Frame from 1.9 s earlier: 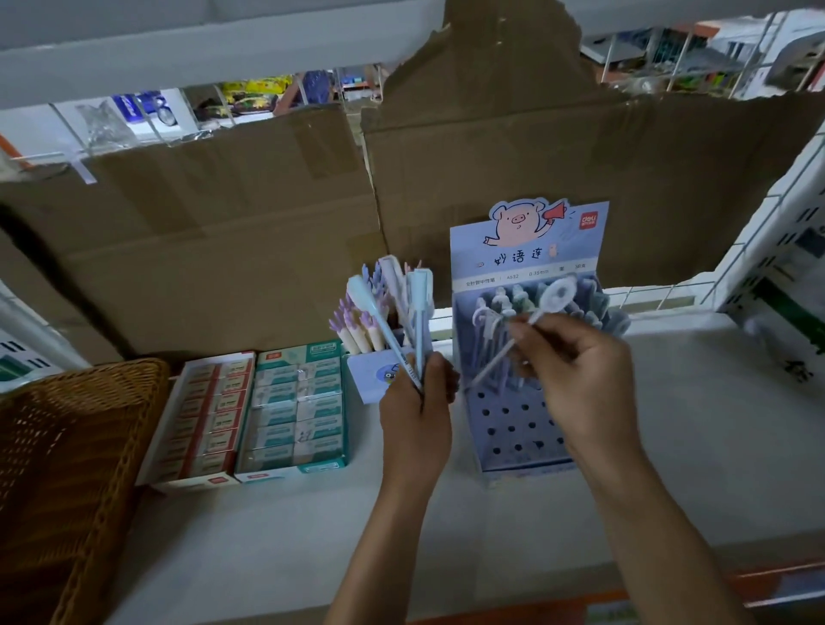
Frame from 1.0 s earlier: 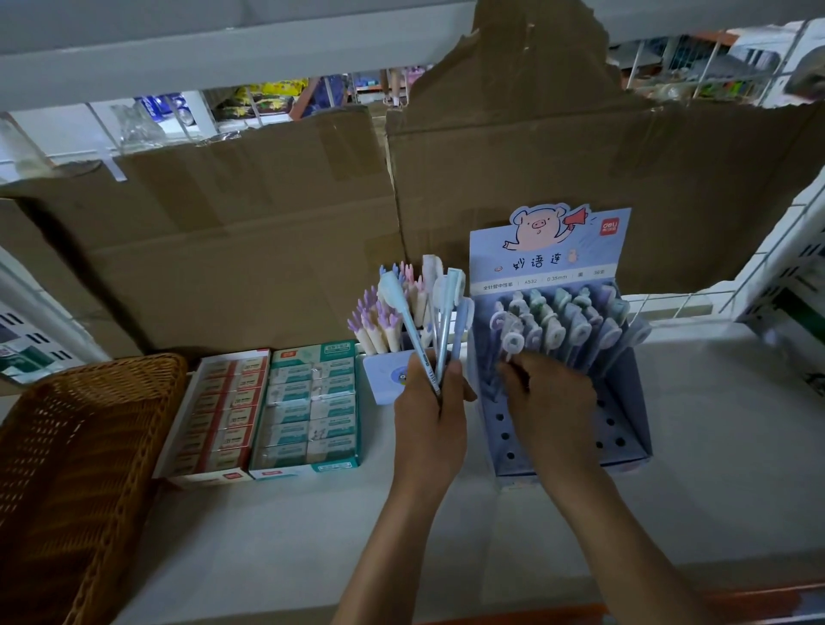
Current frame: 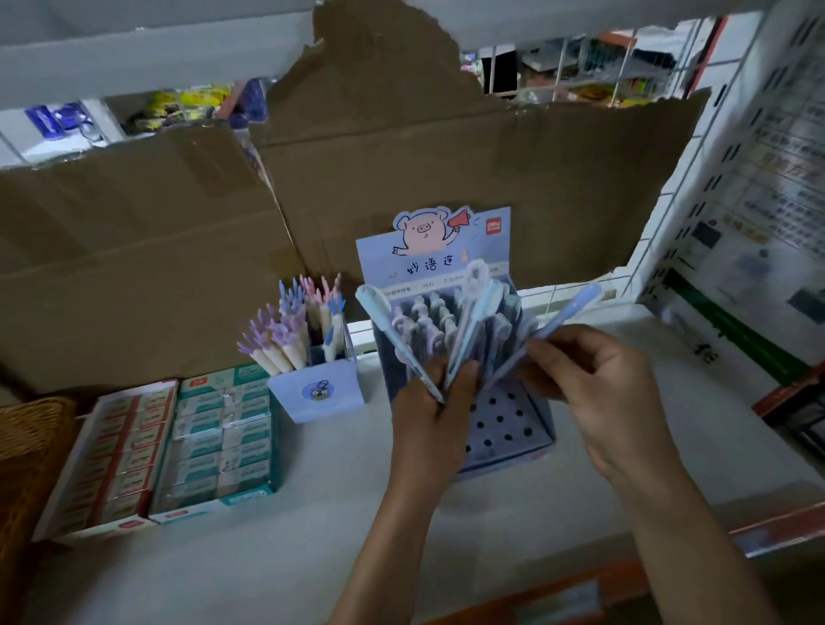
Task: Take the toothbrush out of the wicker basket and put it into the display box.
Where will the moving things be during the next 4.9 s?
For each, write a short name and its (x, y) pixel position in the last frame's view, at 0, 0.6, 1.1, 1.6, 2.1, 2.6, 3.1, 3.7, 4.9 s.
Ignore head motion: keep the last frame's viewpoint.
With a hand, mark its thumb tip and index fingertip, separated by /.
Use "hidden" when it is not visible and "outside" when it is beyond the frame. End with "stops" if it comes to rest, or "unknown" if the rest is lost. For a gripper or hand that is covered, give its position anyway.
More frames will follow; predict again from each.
periwinkle ring-topped pen: (544, 332) (535, 339) (527, 345) (523, 358) hidden hidden hidden (526, 353) (526, 353)
pale lavender ring-topped pen: (468, 309) (461, 298) (471, 281) (470, 292) (491, 316) (531, 346) (522, 356) (506, 362) (504, 363)
mint ring-topped pen: (473, 329) (468, 317) (476, 316) (475, 316) (486, 333) (486, 338) (440, 324) (448, 327) (414, 320)
light blue ring-topped pen: (396, 340) (441, 318) (459, 313) (437, 318) (452, 330) (466, 343) (416, 332) (419, 328) (397, 324)
left hand: (468, 359)/(481, 374) (467, 353)/(464, 386) (474, 354)/(474, 378) (468, 355)/(477, 364) (472, 375)/(484, 397) (473, 380)/(475, 395) (437, 367)/(451, 381) (437, 368)/(442, 382) (400, 367)/(426, 372)
right hand: (525, 341)/(523, 339) (529, 345)/(529, 351) (521, 367)/(528, 376) (516, 374)/(527, 387) (482, 362)/(481, 355) (509, 352)/(507, 348) (512, 364)/(510, 355) (500, 375)/(511, 384) (502, 373)/(486, 364)

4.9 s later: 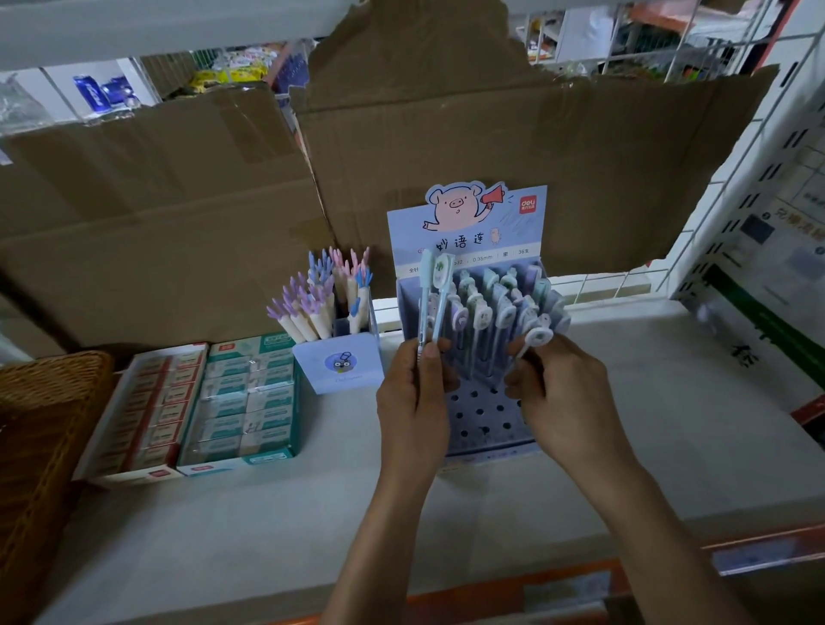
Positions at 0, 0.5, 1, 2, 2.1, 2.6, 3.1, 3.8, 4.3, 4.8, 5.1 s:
pale lavender ring-topped pen: (530, 347) (522, 358) (510, 354) hidden hidden (507, 337) (507, 337) (507, 337) (507, 337) (507, 337) hidden
mint ring-topped pen: (441, 296) (442, 301) (470, 312) (493, 350) (491, 350) (488, 347) (485, 349) (478, 343) (478, 327) (478, 327) hidden
light blue ring-topped pen: (424, 299) (426, 304) (451, 316) (429, 304) (445, 304) (451, 346) (440, 338) (458, 351) (454, 338) (454, 338) hidden
left hand: (424, 342)/(450, 349) (424, 348)/(453, 350) (450, 359)/(469, 355) (418, 352)/(447, 365) (435, 350)/(458, 339) (450, 369)/(446, 392) (453, 366)/(440, 387) (442, 400)/(442, 401) (443, 427)/(443, 413) (256, 428)/(246, 406) outside
right hand: (527, 356)/(511, 346) (523, 380)/(506, 366) (501, 374)/(496, 364) (490, 362)/(488, 370) (491, 361)/(489, 371) (487, 369)/(485, 385) (481, 378)/(477, 379) (479, 383)/(477, 387) (476, 369)/(473, 363) (309, 464)/(298, 445) (36, 537)/(19, 531)

